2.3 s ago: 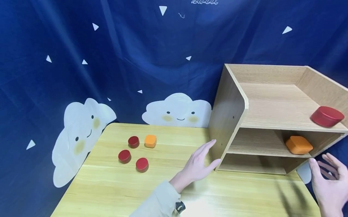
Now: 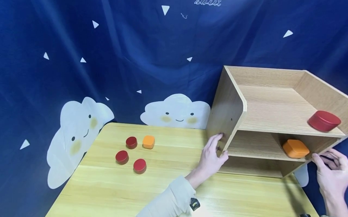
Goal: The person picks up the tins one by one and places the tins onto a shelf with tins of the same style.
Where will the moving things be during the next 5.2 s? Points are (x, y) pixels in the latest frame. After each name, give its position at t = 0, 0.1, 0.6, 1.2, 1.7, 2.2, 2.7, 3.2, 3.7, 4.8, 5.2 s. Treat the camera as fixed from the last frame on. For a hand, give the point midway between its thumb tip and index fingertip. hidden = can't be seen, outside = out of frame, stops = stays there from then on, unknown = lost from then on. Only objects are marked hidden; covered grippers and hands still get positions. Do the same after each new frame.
wooden shelf: (269, 121) (268, 121) (263, 121) (257, 121) (250, 121) (241, 122) (233, 122) (226, 122) (219, 121) (211, 120) (211, 120)
left hand: (225, 144) (224, 144) (219, 143) (213, 144) (206, 144) (198, 144) (190, 145) (181, 144) (173, 144) (164, 143) (164, 144)
right hand: (321, 152) (320, 152) (315, 154) (309, 155) (302, 155) (293, 157) (286, 157) (276, 157) (268, 154) (256, 150) (256, 150)

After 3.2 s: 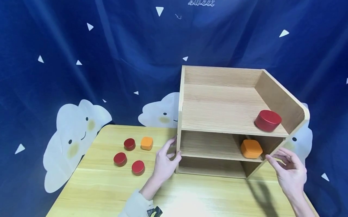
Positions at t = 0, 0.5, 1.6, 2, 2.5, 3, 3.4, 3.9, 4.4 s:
wooden shelf: (222, 122) (216, 121) (208, 120) stops
left hand: (179, 144) (170, 145) (162, 144) (162, 145) (158, 151) (148, 158) (141, 164) (138, 167) (137, 168)
right hand: (273, 155) (264, 153) (253, 149) stops

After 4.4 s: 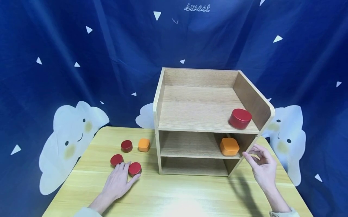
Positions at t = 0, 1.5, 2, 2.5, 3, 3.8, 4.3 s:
round red tin: (135, 169) (141, 172) (147, 173) (154, 174) (166, 173) (188, 166) (199, 161)
left hand: (134, 169) (139, 175) (146, 175) (153, 177) (165, 176) (187, 169) (198, 164)

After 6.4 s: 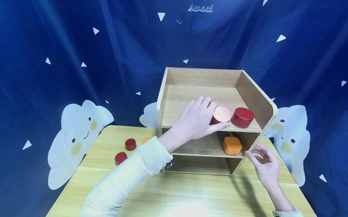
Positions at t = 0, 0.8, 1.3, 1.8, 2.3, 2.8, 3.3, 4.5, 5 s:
left hand: (220, 118) (221, 116) (219, 119) (216, 126) (205, 140) (192, 152) (174, 160) (134, 154) (123, 153)

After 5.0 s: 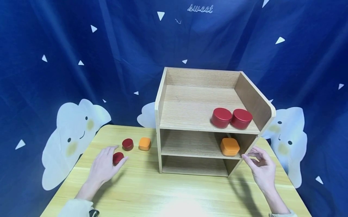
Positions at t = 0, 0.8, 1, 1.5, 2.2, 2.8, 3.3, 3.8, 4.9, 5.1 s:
round red tin: (118, 159) (118, 159) (118, 159) (118, 159) (118, 158) (120, 159) (122, 161) (126, 162) (133, 163) (135, 163)
left hand: (120, 154) (117, 154) (116, 156) (115, 160) (115, 161) (118, 160) (120, 163) (123, 166) (131, 165) (132, 165)

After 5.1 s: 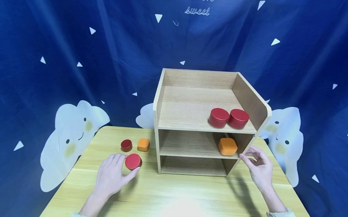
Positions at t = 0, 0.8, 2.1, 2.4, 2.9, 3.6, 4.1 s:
round red tin: (133, 162) (145, 164) (172, 163) (179, 160) (187, 148) (197, 136) (199, 127)
left hand: (131, 165) (144, 166) (172, 164) (179, 161) (187, 150) (195, 139) (197, 131)

